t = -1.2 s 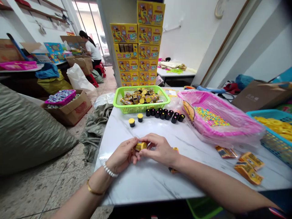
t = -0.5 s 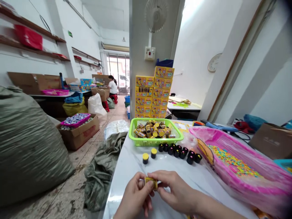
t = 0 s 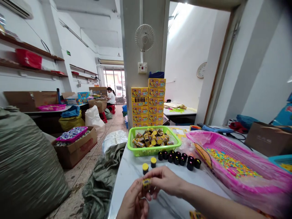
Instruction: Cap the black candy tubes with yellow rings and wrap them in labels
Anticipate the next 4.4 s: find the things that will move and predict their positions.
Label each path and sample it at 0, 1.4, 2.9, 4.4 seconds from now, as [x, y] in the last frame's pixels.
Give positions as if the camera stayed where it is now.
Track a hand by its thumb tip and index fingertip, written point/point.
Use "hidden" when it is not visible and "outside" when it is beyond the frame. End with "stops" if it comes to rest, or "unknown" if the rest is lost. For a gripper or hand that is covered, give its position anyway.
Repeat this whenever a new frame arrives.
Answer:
yellow printed label sleeve: hidden hidden [187, 192] [163, 190]
left hand: [143, 178]/[147, 181] [160, 168]/[155, 171] [169, 186]/[165, 183] [164, 197]/[161, 199]
right hand: [144, 177]/[142, 179] [201, 218]/[190, 210] [189, 193]/[187, 189] [165, 194]/[166, 201]

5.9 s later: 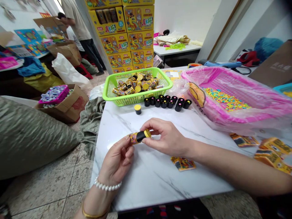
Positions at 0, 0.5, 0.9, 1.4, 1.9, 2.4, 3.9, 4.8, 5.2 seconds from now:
black candy tube with yellow cap: [141, 136] [142, 133] [138, 136] [136, 138] [132, 136] [136, 140] [137, 138] stops
yellow printed label sleeve: [134, 138] [135, 137] [132, 137] [132, 138] [128, 136] [133, 140] stops
left hand: [132, 138]/[133, 139] [132, 139]/[128, 129] [137, 138]/[139, 135] [138, 140]/[137, 134] [136, 138]/[136, 134] [136, 140]/[138, 136] [137, 141]/[135, 135] [138, 143]/[136, 135] [139, 143]/[138, 135]
right hand: [146, 140]/[142, 134] [144, 141]/[140, 130] [147, 139]/[138, 136] [144, 142]/[138, 135] [142, 141]/[139, 129] [146, 143]/[140, 138] [143, 143]/[142, 135] stops

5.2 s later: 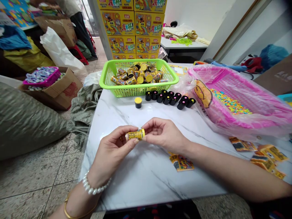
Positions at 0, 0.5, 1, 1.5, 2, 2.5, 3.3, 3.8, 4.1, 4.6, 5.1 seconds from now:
black candy tube with yellow cap: [138, 134] [137, 135] [138, 140] [139, 134] [140, 136] [140, 143] [141, 141] [137, 134] [136, 137] [150, 110] [204, 66]
yellow printed label sleeve: [134, 135] [132, 135] [135, 141] [134, 135] [137, 136] [136, 143] [134, 138] [132, 135] [130, 137] [144, 109] [197, 64]
left hand: [139, 140]/[137, 131] [137, 137]/[137, 134] [138, 135]/[137, 135] [140, 137]/[137, 130] [137, 133]/[139, 131] [138, 132]/[140, 142] [139, 136]/[142, 134] [139, 137]/[138, 133] [139, 137]/[139, 135] [140, 120]/[132, 110] [201, 80]/[195, 63]
right hand: [143, 140]/[143, 131] [145, 140]/[142, 132] [144, 143]/[144, 135] [143, 135]/[144, 131] [144, 139]/[138, 128] [141, 144]/[138, 137] [144, 141]/[147, 139] [143, 141]/[141, 131] [143, 144]/[138, 132] [156, 119]/[157, 110] [219, 78]/[219, 60]

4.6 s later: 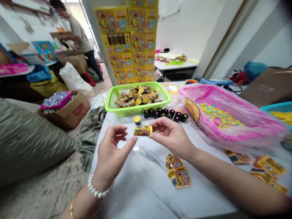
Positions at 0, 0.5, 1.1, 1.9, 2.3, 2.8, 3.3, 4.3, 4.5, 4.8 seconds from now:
black candy tube with yellow cap: [145, 130] [174, 103] [164, 105] [165, 113] [171, 107] [150, 142] [141, 138] [145, 137] [145, 139] [147, 142]
yellow printed label sleeve: [141, 130] [169, 102] [160, 103] [160, 112] [165, 104] [147, 143] [137, 138] [141, 138] [142, 140] [145, 143]
left hand: [138, 139]/[132, 131] [174, 111]/[170, 99] [168, 110]/[164, 102] [177, 120]/[172, 107] [176, 113]/[167, 105] [145, 133]/[152, 137] [142, 140]/[141, 134] [146, 143]/[145, 135] [146, 144]/[146, 137] [148, 146]/[147, 140]
right hand: [150, 137]/[151, 129] [183, 111]/[182, 99] [175, 110]/[176, 101] [170, 106]/[168, 116] [178, 113]/[179, 107] [154, 144]/[150, 137] [146, 144]/[147, 135] [148, 142]/[146, 134] [148, 138]/[148, 136] [148, 136]/[150, 138]

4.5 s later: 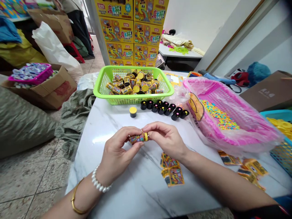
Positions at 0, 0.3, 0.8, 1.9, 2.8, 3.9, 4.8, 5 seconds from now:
black candy tube with yellow cap: [141, 137] [143, 141] [138, 136] [137, 145] [138, 132] [136, 138] [142, 132] [140, 135]
yellow printed label sleeve: [137, 138] [140, 142] [134, 136] [134, 147] [135, 133] [132, 133] [137, 132] [136, 134]
left hand: [141, 143]/[142, 135] [143, 145]/[143, 138] [143, 141]/[139, 132] [140, 136]/[141, 143] [131, 133]/[129, 133] [138, 136]/[140, 134] [141, 140]/[140, 126] [141, 137]/[142, 131]
right hand: [144, 137]/[144, 134] [144, 135]/[147, 136] [145, 143]/[142, 131] [143, 149]/[138, 141] [142, 134]/[140, 126] [143, 137]/[139, 133] [146, 132]/[143, 130] [145, 138]/[140, 129]

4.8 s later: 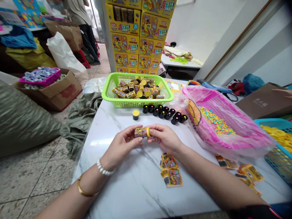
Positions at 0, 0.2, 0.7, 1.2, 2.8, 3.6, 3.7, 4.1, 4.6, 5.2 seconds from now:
black candy tube with yellow cap: [136, 114] [136, 114] [136, 114] [136, 114] [136, 114] [141, 128] stops
yellow printed label sleeve: hidden hidden hidden hidden [168, 160] [168, 160] [169, 160] [175, 154] [155, 146] [154, 155]
left hand: [144, 138]/[143, 127] [143, 136]/[144, 131] [144, 134]/[143, 139] [138, 132]/[142, 129] [135, 125]/[130, 120] [142, 133]/[138, 124] unknown
right hand: [148, 132]/[145, 131] [147, 137]/[143, 129] [145, 142]/[141, 127] [146, 137]/[142, 129] [148, 96]/[147, 93] [169, 158]/[169, 153] [169, 157]/[171, 155] [174, 149]/[166, 145] [153, 135]/[155, 140] [150, 145]/[153, 150]

